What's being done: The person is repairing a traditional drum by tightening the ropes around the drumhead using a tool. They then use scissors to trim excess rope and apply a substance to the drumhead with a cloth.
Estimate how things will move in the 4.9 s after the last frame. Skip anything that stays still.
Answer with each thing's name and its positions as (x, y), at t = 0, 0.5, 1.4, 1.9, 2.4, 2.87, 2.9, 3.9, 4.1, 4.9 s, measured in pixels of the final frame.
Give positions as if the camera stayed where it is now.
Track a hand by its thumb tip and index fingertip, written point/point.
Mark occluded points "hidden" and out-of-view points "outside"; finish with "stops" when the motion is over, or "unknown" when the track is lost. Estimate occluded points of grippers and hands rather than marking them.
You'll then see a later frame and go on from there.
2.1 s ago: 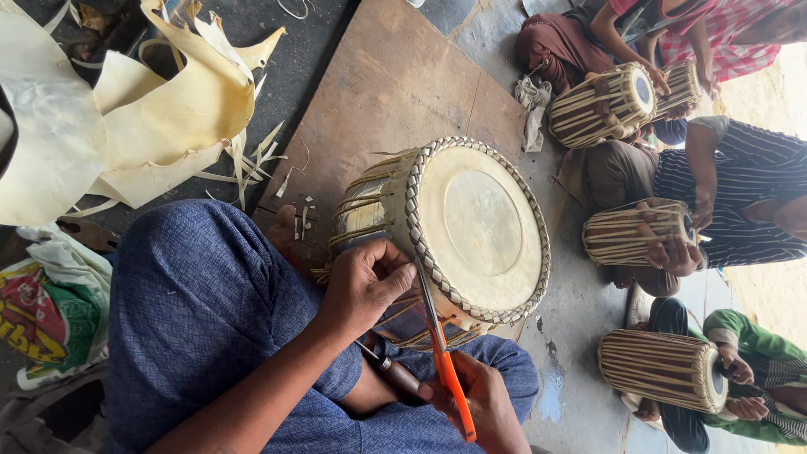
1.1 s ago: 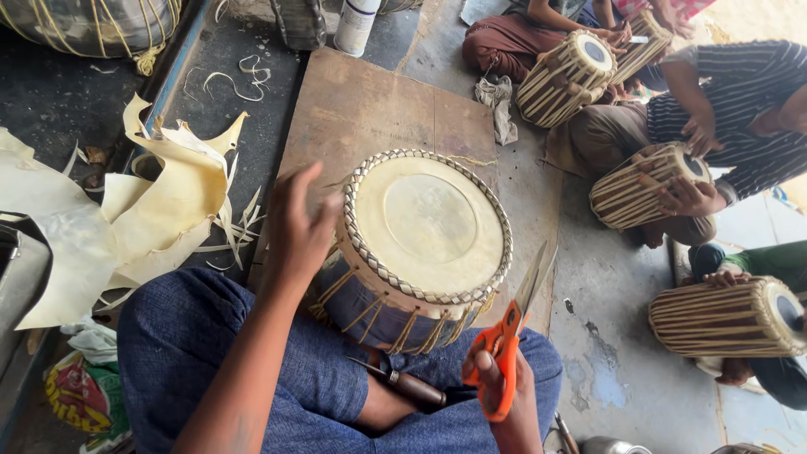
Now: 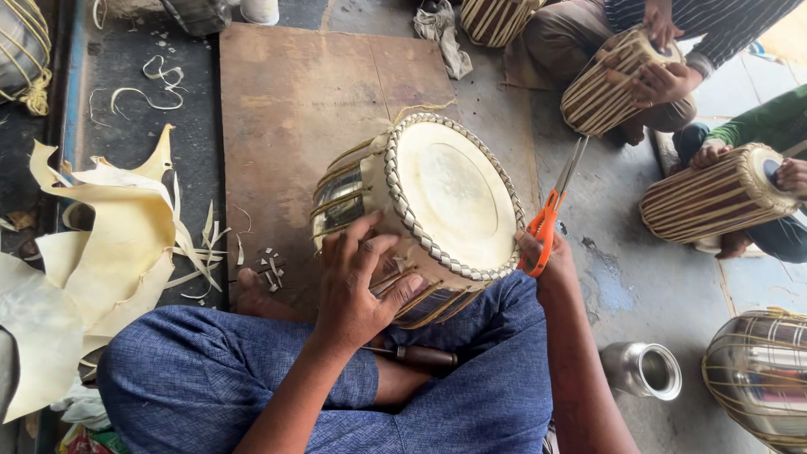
metal tabla drum with braided hide head: (420, 221) (384, 219) (370, 223) (350, 218) (347, 222) (342, 220) (342, 220) (335, 222) (322, 227) (356, 213)
orange-handled scissors: (552, 208) (508, 191) (491, 187) (394, 356) (386, 335) (391, 353) (389, 353) (381, 331) (406, 344) (486, 202)
left hand: (423, 277)/(395, 240) (338, 286)/(321, 289) (314, 281)/(311, 300) (307, 276)/(311, 282) (314, 281)/(316, 286) (263, 251)/(267, 275) (257, 248)/(260, 271) (286, 264)/(287, 274) (247, 253)/(230, 247) (309, 285)/(293, 288)
right hand: (520, 234)/(523, 237) (474, 224)/(483, 223) (458, 220)/(471, 222) (387, 411)/(404, 377) (374, 384)/(395, 353) (385, 410)/(401, 376) (384, 413)/(398, 379) (368, 380)/(393, 353) (393, 387)/(394, 344) (444, 242)/(457, 230)

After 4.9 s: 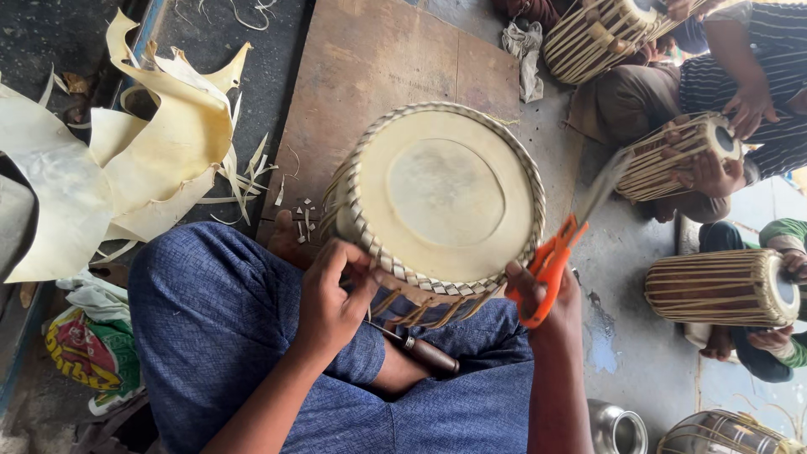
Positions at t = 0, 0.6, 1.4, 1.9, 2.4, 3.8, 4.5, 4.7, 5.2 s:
metal tabla drum with braided hide head: (438, 212) (464, 218) (465, 212) (453, 211) (450, 214) (451, 213) (451, 202) (457, 198) (456, 193)
orange-handled scissors: (567, 242) (582, 257) (564, 279) (451, 350) (449, 336) (477, 368) (594, 232) (596, 222) (579, 228)
left hand: (381, 268)/(365, 266) (443, 282)/(421, 282) (405, 259)/(395, 263) (403, 262)/(393, 265) (406, 265)/(399, 267) (396, 243)/(369, 211) (449, 324)/(439, 308) (407, 278)/(400, 282) (412, 251)/(401, 249)
right hand: (514, 267)/(524, 259) (545, 274)/(548, 266) (526, 311)/(529, 295) (431, 400)/(454, 384) (431, 375)/(456, 369) (452, 395)/(460, 369) (545, 248)/(553, 248) (548, 239)/(554, 240) (536, 243)/(539, 249)

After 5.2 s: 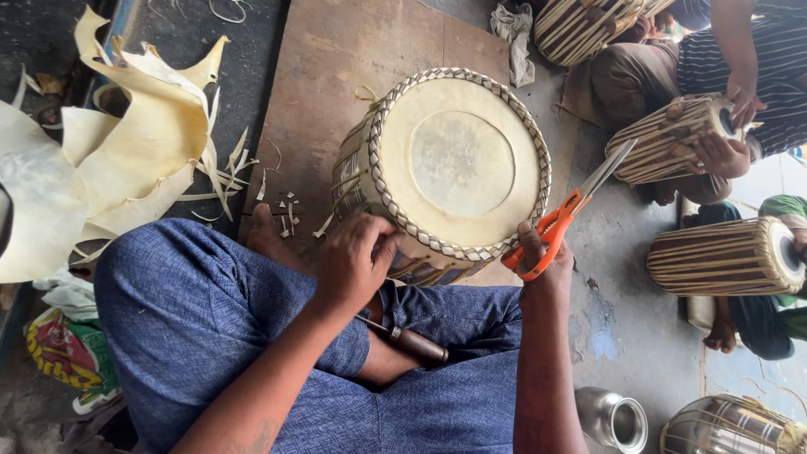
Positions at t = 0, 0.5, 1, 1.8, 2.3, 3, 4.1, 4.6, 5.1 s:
orange-handled scissors: (567, 212) (567, 213) (566, 216) (440, 319) (442, 305) (455, 320) (454, 316) (501, 285) (496, 283)
left hand: (398, 235)/(387, 232) (393, 235)/(384, 236) (394, 234)/(378, 223) (398, 237)/(382, 227) (397, 237)/(382, 228) (351, 211)/(348, 205) (356, 206)/(353, 224) (383, 207)/(371, 200) (390, 228)/(388, 228)
right hand: (525, 227)/(528, 233) (525, 227)/(527, 230) (522, 231)/(525, 232) (421, 357)/(446, 344) (425, 340)/(454, 335) (434, 354)/(460, 347) (437, 354)/(455, 338) (468, 314)/(468, 298) (457, 306)/(459, 299)

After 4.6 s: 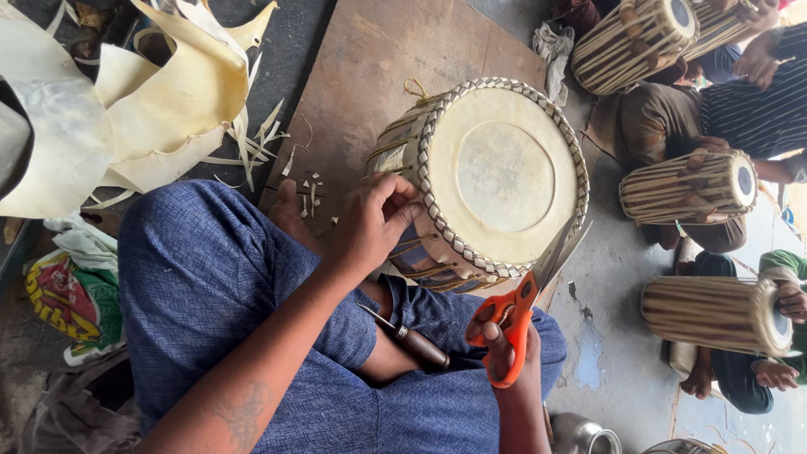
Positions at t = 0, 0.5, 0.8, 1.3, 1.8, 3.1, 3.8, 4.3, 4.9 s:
orange-handled scissors: (523, 303) (520, 300) (497, 318) (447, 332) (453, 311) (452, 319) (449, 308) (528, 306) (607, 250)
left hand: (422, 206)/(410, 197) (424, 229)/(421, 228) (425, 229)/(424, 236) (421, 230)/(416, 235) (421, 228)/(417, 234) (384, 178)/(370, 169) (423, 221)/(415, 222) (409, 201)/(387, 188) (446, 288)/(433, 271)
right hand: (489, 327)/(485, 310) (480, 318)/(477, 310) (463, 345)/(467, 328) (418, 368)/(440, 354) (430, 341)/(449, 331) (426, 346)/(449, 350) (423, 337)/(447, 338) (491, 312)/(487, 313) (567, 256)/(571, 255)

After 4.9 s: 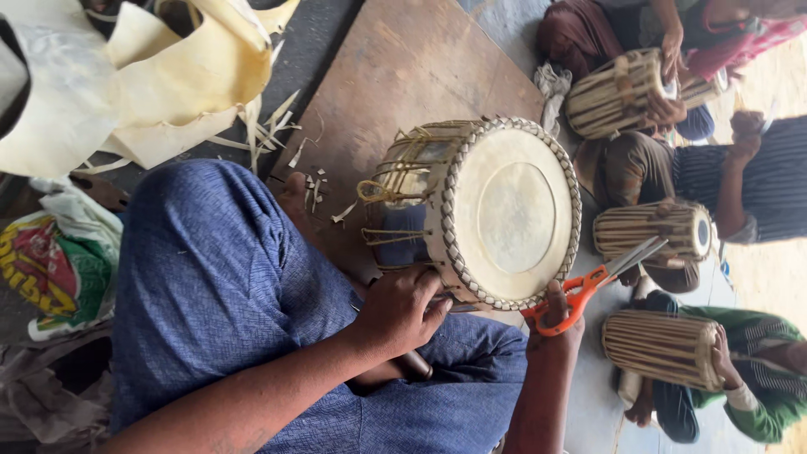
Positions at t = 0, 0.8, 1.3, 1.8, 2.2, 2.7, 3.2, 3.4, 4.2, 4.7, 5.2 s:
metal tabla drum with braided hide head: (477, 214) (475, 212) (475, 216) (456, 209) (455, 210) (455, 209) (416, 187) (427, 183) (599, 259) (561, 240) (542, 232)
orange-handled scissors: (590, 284) (585, 284) (584, 285) (587, 210) (587, 214) (576, 262) (544, 273) (496, 276) (532, 332) (597, 345) (597, 345)
left hand: (448, 304)/(437, 287) (422, 227)/(410, 229) (409, 234)/(405, 207) (422, 290)/(423, 283) (427, 285)/(430, 282) (432, 284)/(430, 284) (370, 291)/(372, 285) (366, 287)/(369, 278) (557, 321)/(590, 229) (501, 294)/(521, 247) (512, 207)/(522, 146)
right hand: (554, 285)/(556, 285) (556, 286)/(553, 284) (554, 283)/(555, 283) (560, 218)/(556, 220) (563, 221)/(560, 219) (559, 261)/(557, 261) (527, 278)/(518, 278) (484, 286)/(482, 289) (529, 351)/(533, 345) (534, 252)/(556, 234) (536, 258)/(557, 242)

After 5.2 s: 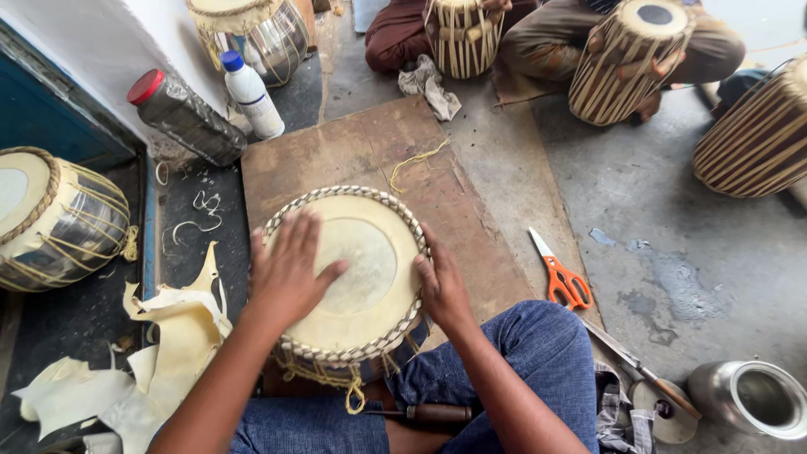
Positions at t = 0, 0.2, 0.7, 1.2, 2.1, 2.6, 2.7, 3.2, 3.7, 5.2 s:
metal tabla drum with braided hide head: (340, 280) (334, 281) (275, 304) (314, 278) (331, 312) (307, 302) (300, 294) (664, 373) outside outside
left hand: (348, 261)/(317, 215) (349, 356)/(316, 290) (285, 280)/(257, 235) unknown
right hand: (419, 259)/(426, 225) (410, 261)/(419, 226) (358, 271)/(365, 233) (365, 267)/(374, 228) (412, 278)/(422, 256) (363, 265)/(387, 235) (349, 267)/(374, 229) (637, 413)/(696, 309) outside outside

